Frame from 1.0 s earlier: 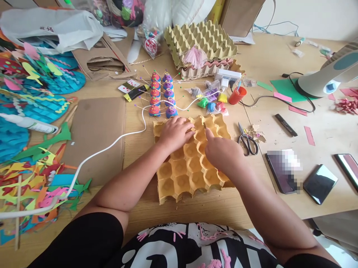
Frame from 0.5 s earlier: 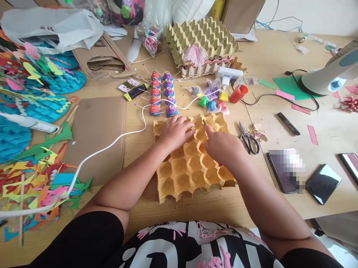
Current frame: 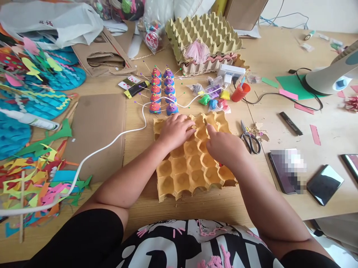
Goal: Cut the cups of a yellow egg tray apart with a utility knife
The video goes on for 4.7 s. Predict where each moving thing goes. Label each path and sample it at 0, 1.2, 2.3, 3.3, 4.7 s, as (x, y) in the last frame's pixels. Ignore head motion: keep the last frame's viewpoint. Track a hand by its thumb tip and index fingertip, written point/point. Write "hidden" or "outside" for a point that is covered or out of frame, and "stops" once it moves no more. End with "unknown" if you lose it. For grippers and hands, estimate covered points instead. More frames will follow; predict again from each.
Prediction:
red utility knife: (211, 136) (211, 136) (213, 143) (213, 140) (217, 145)
right hand: (211, 140)/(208, 126) (211, 143)/(209, 126) (216, 156)/(211, 137) (213, 149)/(211, 132) (216, 155)/(214, 134)

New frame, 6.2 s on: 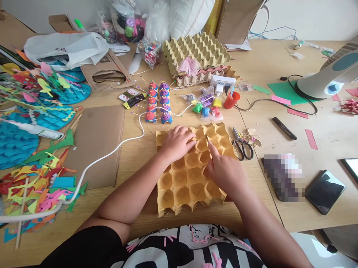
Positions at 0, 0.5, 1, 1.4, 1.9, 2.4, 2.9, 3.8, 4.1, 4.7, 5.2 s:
right hand: (212, 161)/(211, 143) (210, 151)/(209, 136) (209, 151)/(209, 136) (212, 157)/(211, 139) (210, 154)/(210, 138) (209, 152)/(209, 136) (209, 153)/(209, 137) (211, 157)/(210, 141) (210, 156)/(210, 139) (212, 158)/(211, 141) (211, 154)/(210, 139)

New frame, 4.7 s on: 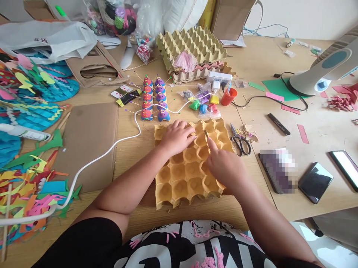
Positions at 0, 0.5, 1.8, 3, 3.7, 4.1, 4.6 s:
right hand: (211, 154)/(210, 138) (210, 151)/(209, 136) (211, 152)/(209, 137) (212, 153)/(210, 138) (210, 152)/(208, 136) (212, 152)/(209, 138) (214, 147)/(210, 141)

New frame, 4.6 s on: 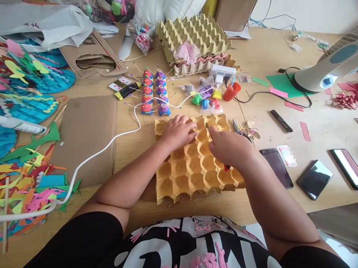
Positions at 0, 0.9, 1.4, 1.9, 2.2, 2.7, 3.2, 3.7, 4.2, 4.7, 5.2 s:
red utility knife: (215, 141) (214, 144) (214, 141) (229, 145) (223, 163) (221, 161) (219, 159) (217, 159) (221, 161) (217, 159) (217, 158)
left hand: (196, 134)/(195, 129) (196, 134)/(195, 129) (196, 133)/(195, 129) (196, 133)/(194, 129) (195, 133)/(194, 129) (195, 133)/(194, 129) (199, 137)/(199, 130) (200, 146)/(197, 144) stops
right hand: (217, 144)/(212, 137) (214, 142)/(210, 133) (213, 141)/(208, 131) (228, 147)/(224, 131) (220, 162)/(217, 145) (220, 164)/(217, 146) (218, 163)/(215, 145) (217, 165)/(215, 145) (219, 162)/(216, 143) (217, 163)/(215, 144) (218, 165)/(215, 144)

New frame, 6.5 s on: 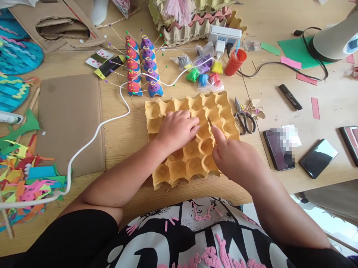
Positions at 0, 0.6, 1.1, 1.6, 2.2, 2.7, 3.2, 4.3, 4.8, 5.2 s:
red utility knife: (218, 141) (216, 136) (216, 136) (217, 136) (220, 143) (219, 143) (219, 144) (230, 141) (229, 139) (225, 139)
right hand: (217, 145)/(215, 126) (216, 141)/(214, 122) (215, 144)/(213, 123) (216, 141)/(214, 124) (219, 146)/(216, 128) (219, 148)/(216, 128) (220, 147)/(216, 129) (218, 136)/(215, 125) stops

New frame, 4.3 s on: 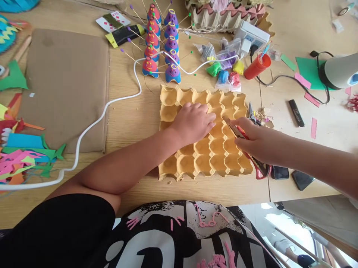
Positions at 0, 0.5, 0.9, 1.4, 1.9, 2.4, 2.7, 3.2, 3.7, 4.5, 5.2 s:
red utility knife: (245, 144) (242, 143) (238, 142) (231, 148) (228, 144) (230, 141) (228, 137) (228, 134) (228, 134) (229, 142) hidden
right hand: (236, 137)/(230, 126) (235, 137)/(232, 125) (234, 135)/(229, 124) (230, 150)/(229, 131) (226, 148)/(231, 128) (230, 145)/(232, 147) (231, 141)/(231, 144) (233, 140)/(232, 141) (231, 140)/(230, 142) (232, 151)/(228, 148) unknown

